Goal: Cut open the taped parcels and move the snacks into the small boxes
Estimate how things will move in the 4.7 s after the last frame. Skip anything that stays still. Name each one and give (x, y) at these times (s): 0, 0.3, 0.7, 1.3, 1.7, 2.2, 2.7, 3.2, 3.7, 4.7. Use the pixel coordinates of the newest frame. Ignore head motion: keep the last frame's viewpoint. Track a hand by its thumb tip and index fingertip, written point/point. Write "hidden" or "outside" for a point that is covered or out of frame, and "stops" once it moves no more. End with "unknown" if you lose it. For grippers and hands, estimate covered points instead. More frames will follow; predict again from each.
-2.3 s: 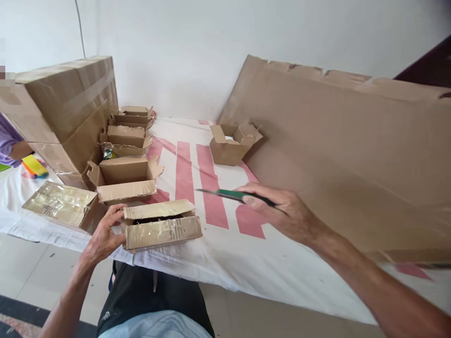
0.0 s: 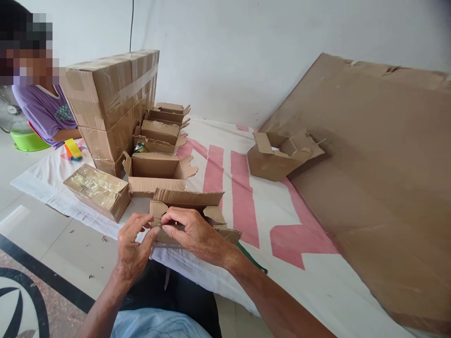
taped cardboard parcel: (192, 220) (192, 220) (192, 220) (191, 220) (191, 219) (191, 219) (192, 217) (190, 230) (178, 217) (176, 217)
left hand: (157, 226)/(160, 221) (156, 227)/(163, 225) (156, 226)/(162, 223) (158, 224)/(156, 230) (163, 225)/(160, 227) (160, 230)/(162, 236) (164, 227)/(165, 236) (172, 220)/(175, 226) (173, 216)/(162, 221) (160, 228)/(154, 196)
right hand: (165, 225)/(162, 231) (165, 227)/(163, 233) (164, 226)/(164, 233) (164, 229)/(164, 235) (165, 229)/(165, 234) (164, 227)/(162, 233) (178, 228)/(175, 231) (196, 259)/(195, 260) (196, 252)/(192, 250) (210, 216)/(209, 208)

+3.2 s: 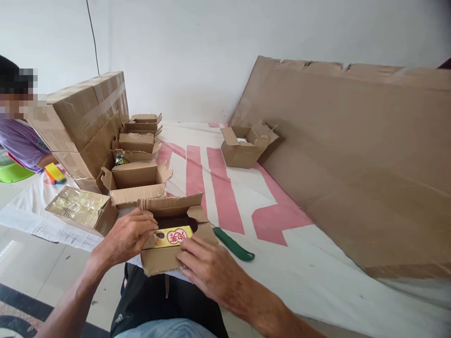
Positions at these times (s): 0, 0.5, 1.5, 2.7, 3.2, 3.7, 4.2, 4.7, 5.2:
taped cardboard parcel: (174, 235) (163, 224) (162, 224) (151, 203) (157, 196) (161, 221) (165, 226) (172, 232) (173, 234)
yellow snack box: (172, 237) (172, 237) (172, 237) (172, 237) (172, 237) (172, 237) (150, 231) (165, 233) (188, 239)
left hand: (152, 228)/(158, 234) (155, 224)/(147, 231) (147, 238)/(138, 207) unknown
right hand: (182, 262)/(181, 264) (183, 255)/(179, 254) (191, 217)/(190, 209) (181, 213)/(187, 202) (196, 205)/(193, 207) (201, 210)/(195, 206) (178, 233)/(171, 222) (189, 210)/(181, 197) (184, 192)/(179, 183)

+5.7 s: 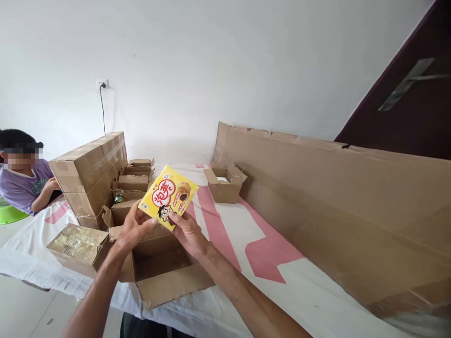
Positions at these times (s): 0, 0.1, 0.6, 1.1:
yellow snack box: (168, 197) (166, 201) (159, 201) (161, 205)
right hand: (169, 212)/(165, 205) (170, 212)/(166, 207) (166, 203)/(167, 196) (165, 207)/(164, 203)

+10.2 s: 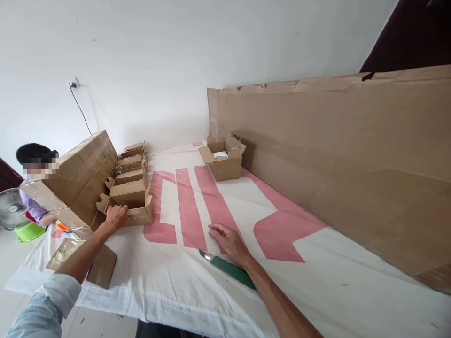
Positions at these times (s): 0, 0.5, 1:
green utility knife: (230, 269) (230, 269) (239, 283)
left hand: (127, 217)/(125, 214) (113, 234)/(115, 222) (63, 267)/(59, 264)
right hand: (209, 230)/(207, 228) (209, 240)/(209, 238) (240, 293)/(241, 282)

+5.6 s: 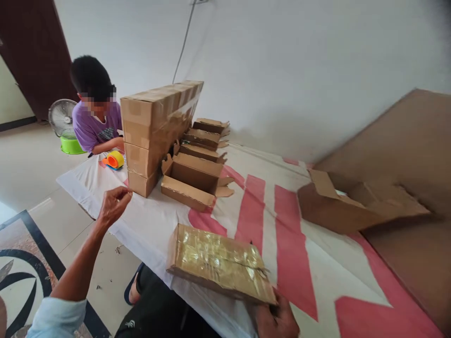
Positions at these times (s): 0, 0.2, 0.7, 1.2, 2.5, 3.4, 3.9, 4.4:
green utility knife: hidden hidden (267, 274) (265, 269) (280, 271) (232, 245) (223, 237) (388, 288)
left hand: (129, 195)/(133, 195) (166, 231)/(170, 233) (181, 242)/(185, 237) (182, 243)/(178, 244) (187, 251)/(194, 237) (185, 249)/(195, 236) (183, 245)/(193, 233) (193, 245)/(189, 225)
right hand: (256, 290)/(261, 288) (261, 290)/(263, 285) (266, 288)/(261, 281) (261, 286)/(257, 276) (285, 278)/(265, 269) (234, 248)/(228, 253) (227, 238)/(249, 253) (389, 292)/(390, 300)

